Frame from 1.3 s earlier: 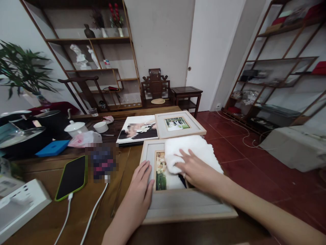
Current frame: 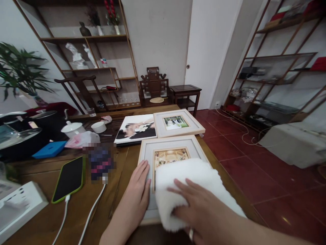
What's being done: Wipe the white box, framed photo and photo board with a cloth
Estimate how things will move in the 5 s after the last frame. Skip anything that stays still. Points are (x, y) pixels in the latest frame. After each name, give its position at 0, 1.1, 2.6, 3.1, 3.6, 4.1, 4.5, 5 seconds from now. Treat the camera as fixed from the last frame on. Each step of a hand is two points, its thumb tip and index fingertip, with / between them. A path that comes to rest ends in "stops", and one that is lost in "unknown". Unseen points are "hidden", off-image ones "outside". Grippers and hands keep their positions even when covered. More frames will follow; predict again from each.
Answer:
white fluffy cloth: (191, 189) (198, 145) (175, 187) (223, 179) (203, 144) (208, 167) (201, 154) (195, 152)
left hand: (149, 180)/(150, 165) (150, 180)/(152, 166) (142, 178)/(142, 159) (146, 179)/(150, 162) (145, 180)/(151, 164) (140, 184)/(152, 167) stops
right hand: (185, 222)/(171, 213) (198, 163)/(182, 158) (164, 227)/(159, 218) (225, 212)/(208, 211) (199, 161)/(188, 158) (210, 193)/(191, 186) (206, 176)/(186, 171) (201, 172)/(181, 170)

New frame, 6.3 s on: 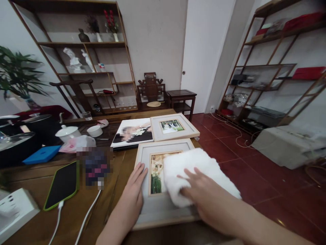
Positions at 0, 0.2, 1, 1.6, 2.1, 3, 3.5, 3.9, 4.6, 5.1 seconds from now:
white fluffy cloth: (197, 174) (199, 190) (203, 193) (190, 158) (186, 162) (182, 163) (186, 171) (186, 177) (192, 200) (175, 144)
right hand: (195, 202)/(180, 196) (201, 219)/(182, 214) (204, 222)/(184, 219) (187, 176)/(174, 171) (187, 185)/(172, 178) (182, 184)/(168, 179) (183, 196)/(170, 193) (187, 200)/(170, 198) (190, 230)/(181, 235) (179, 158)/(166, 157)

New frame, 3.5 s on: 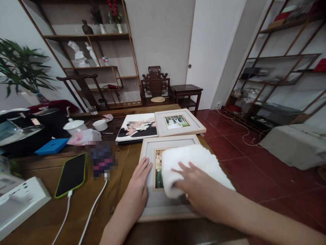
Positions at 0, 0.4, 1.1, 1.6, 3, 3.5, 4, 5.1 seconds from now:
white fluffy cloth: (192, 167) (191, 173) (198, 197) (180, 139) (205, 177) (189, 116) (184, 140) (200, 130)
left hand: (144, 180)/(154, 164) (143, 180)/(153, 165) (143, 180)/(153, 164) (143, 179)/(153, 164) (146, 175)/(149, 160) (145, 178)/(154, 165) (144, 177)/(153, 166) (143, 182)/(157, 169)
right hand: (188, 192)/(175, 188) (192, 197)/(174, 194) (196, 227)/(186, 231) (184, 154)/(171, 152) (205, 208)/(195, 212) (191, 135)/(181, 135) (182, 151)/(176, 154) (203, 144)/(190, 142)

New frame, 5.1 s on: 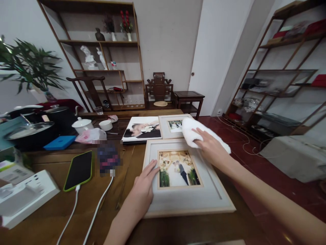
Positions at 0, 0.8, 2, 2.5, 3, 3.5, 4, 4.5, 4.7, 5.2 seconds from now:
white fluffy cloth: (203, 135) (201, 160) (193, 141) (200, 191) (189, 148) (193, 179) (187, 158) (189, 159) (183, 141) (194, 203)
left hand: (147, 181)/(160, 169) (149, 178)/(157, 165) stops
right hand: (205, 147)/(192, 145) (208, 178)/(188, 172) (192, 155)/(180, 153) (195, 223)/(182, 217) (187, 163)/(175, 160) (189, 203)/(176, 198) (185, 176)/(173, 173) (185, 177)/(173, 173) (181, 155)/(170, 151) (181, 238)/(172, 233)

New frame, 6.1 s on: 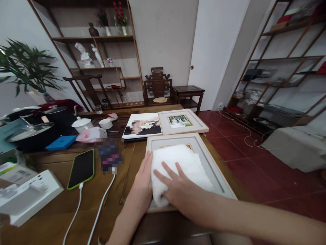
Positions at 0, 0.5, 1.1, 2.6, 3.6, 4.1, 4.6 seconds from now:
white fluffy cloth: (178, 171) (225, 154) (170, 138) (210, 138) (200, 188) (236, 189) (194, 186)
left hand: (151, 171)/(153, 153) (153, 176)/(161, 161) stops
right hand: (171, 197)/(164, 195) (218, 145)/(213, 151) (163, 151)/(159, 151) (206, 148)/(197, 149) (180, 219)/(179, 211) (225, 216)/(208, 210) (185, 211)/(180, 213)

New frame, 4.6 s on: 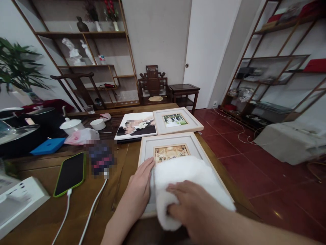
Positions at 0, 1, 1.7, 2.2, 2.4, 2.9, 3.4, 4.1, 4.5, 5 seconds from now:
white fluffy cloth: (188, 186) hidden (183, 131) (199, 170) (194, 160) (192, 152) (188, 141) (188, 171) (181, 143) (186, 171)

